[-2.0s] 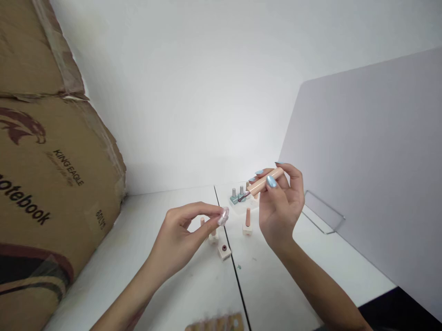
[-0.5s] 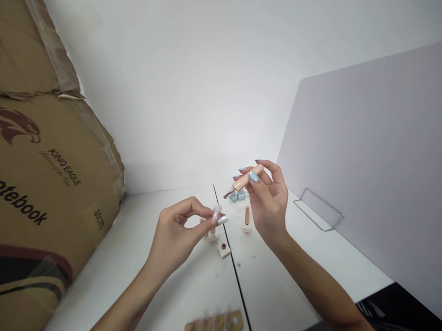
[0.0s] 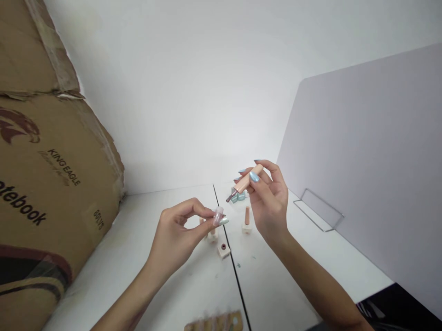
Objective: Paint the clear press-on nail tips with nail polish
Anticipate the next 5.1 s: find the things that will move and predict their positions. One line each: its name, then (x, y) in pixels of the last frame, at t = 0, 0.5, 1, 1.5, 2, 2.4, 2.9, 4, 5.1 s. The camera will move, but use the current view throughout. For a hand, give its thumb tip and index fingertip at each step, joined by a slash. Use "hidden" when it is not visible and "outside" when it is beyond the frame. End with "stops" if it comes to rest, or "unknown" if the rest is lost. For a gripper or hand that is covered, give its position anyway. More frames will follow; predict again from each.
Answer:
peach nail polish cap with brush: (247, 179) (248, 180) (250, 180) (246, 185) (244, 188) (249, 185) (243, 189) (239, 192) (250, 178)
right hand: (252, 176)/(258, 166) (253, 177)/(259, 166) (253, 178)/(260, 166) (249, 180)/(257, 168) (247, 182)/(254, 170) (252, 180)/(259, 168) (247, 183)/(255, 172) (244, 187)/(251, 174) (254, 173)/(261, 165)

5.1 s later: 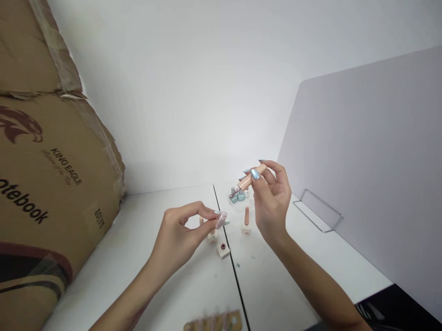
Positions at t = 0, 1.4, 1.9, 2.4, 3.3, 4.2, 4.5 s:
pinkish press-on nail tip on small holder: (222, 219) (215, 206) (218, 209) (220, 214) (225, 220) (211, 216) (212, 209)
peach nail polish cap with brush: (251, 178) (250, 186) (247, 193) (249, 190) (252, 179) (253, 184) (253, 184)
left hand: (220, 218)/(214, 227) (218, 211)/(218, 213) (221, 213)/(228, 210) (224, 217)/(227, 219) (227, 222)/(232, 222) (215, 212)/(217, 211) (214, 211)/(210, 214)
right hand: (254, 174)/(261, 165) (254, 183)/(266, 171) (249, 191)/(262, 177) (251, 186)/(262, 172) (255, 175)/(263, 163) (257, 179)/(265, 167) (256, 180)/(265, 166)

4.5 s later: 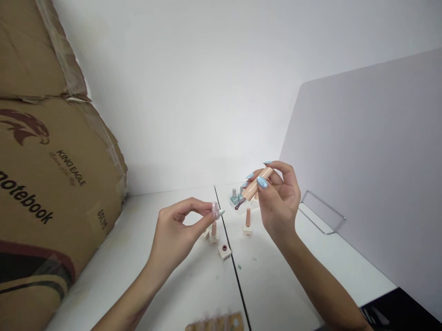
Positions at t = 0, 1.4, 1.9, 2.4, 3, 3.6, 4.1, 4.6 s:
pinkish press-on nail tip on small holder: (215, 210) (214, 206) (223, 210) stops
peach nail polish cap with brush: (256, 185) (252, 186) (246, 189) (250, 184) (247, 192) (243, 196) (248, 192) (251, 190)
left hand: (217, 211)/(213, 215) (219, 215)/(208, 215) (223, 213)/(220, 213) (223, 215)/(221, 217) (224, 216)/(220, 219) (229, 220)/(218, 223) stops
right hand: (259, 181)/(268, 168) (256, 182)/(266, 169) (249, 186)/(259, 173) (253, 179)/(261, 169) (250, 187)/(260, 175) (245, 191)/(254, 178) (252, 187)/(261, 175) (255, 186)/(265, 174)

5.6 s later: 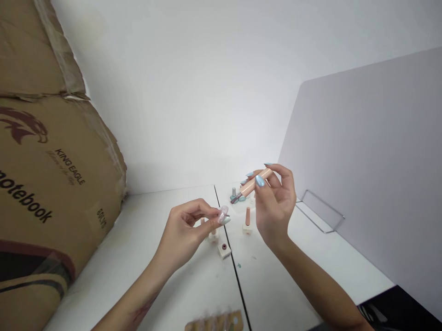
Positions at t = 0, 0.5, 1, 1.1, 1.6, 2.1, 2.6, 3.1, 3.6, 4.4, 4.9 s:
peach nail polish cap with brush: (253, 183) (253, 185) (254, 184) (251, 192) (251, 188) (253, 188) (254, 184) (253, 185) (254, 184) (248, 187) (245, 191)
left hand: (225, 216)/(217, 223) (222, 214)/(219, 220) (220, 213)/(220, 219) (220, 213)/(221, 216) (217, 213)/(219, 215) (219, 211)/(218, 217) (222, 212)/(217, 221) stops
right hand: (258, 181)/(268, 170) (257, 183)/(269, 172) (257, 181)/(269, 170) (252, 189)/(266, 177) (252, 186)/(266, 175) (255, 185)/(268, 174) (258, 183)/(269, 171) (257, 183)/(269, 172) (258, 182)/(270, 171) (252, 184)/(262, 173) (248, 190)/(259, 176)

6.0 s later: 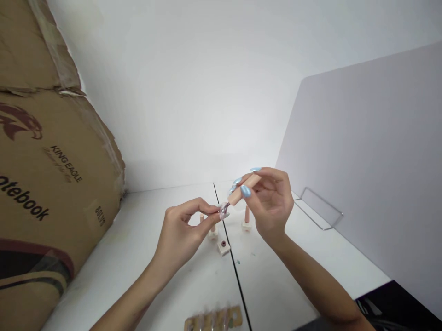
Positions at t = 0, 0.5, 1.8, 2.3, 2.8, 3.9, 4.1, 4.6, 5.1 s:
pinkish press-on nail tip on small holder: (224, 211) (225, 212) (219, 211) (218, 211) (214, 207) (219, 210) (219, 211) (222, 211) (224, 211)
peach nail polish cap with brush: (242, 190) (241, 192) (248, 182) (249, 182) (259, 182) (243, 191) (248, 181) (246, 184) (243, 190)
left hand: (220, 212)/(217, 220) (220, 213)/(218, 221) (223, 215)/(212, 223) (224, 218)/(209, 223) (218, 211)/(219, 211) (225, 213)/(223, 219) (225, 213)/(223, 220) (223, 214)/(224, 218) (219, 212)/(225, 212)
right hand: (244, 189)/(256, 176) (241, 192)/(253, 178) (252, 180)/(265, 169) (254, 180)/(265, 170) (263, 180)/(278, 169) (247, 189)/(259, 176) (253, 179)/(263, 168) (249, 182)/(261, 170) (244, 190)/(259, 176)

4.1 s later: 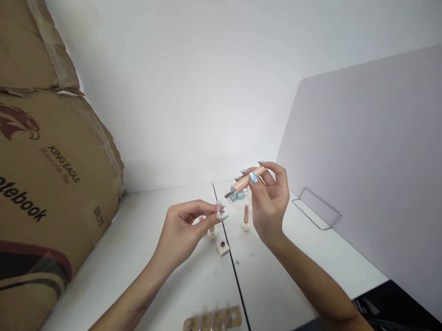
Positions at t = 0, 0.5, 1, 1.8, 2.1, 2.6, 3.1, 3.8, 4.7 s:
peach nail polish cap with brush: (248, 180) (245, 183) (243, 188) (251, 185) (249, 182) (248, 181) (244, 191) (252, 180) (251, 184)
left hand: (225, 212)/(223, 218) (223, 212)/(224, 217) (219, 211)/(224, 210) (217, 211)/(222, 209) (216, 211)/(221, 211) (218, 211)/(221, 212) (219, 211)/(222, 211) (219, 212)/(222, 213) (216, 208)/(214, 203)
right hand: (253, 178)/(262, 168) (249, 181)/(260, 169) (244, 188)/(258, 175) (253, 183)/(269, 172) (252, 183)/(268, 172) (251, 180)/(263, 170) (247, 190)/(261, 178) (255, 180)/(269, 169) (253, 181)/(267, 170)

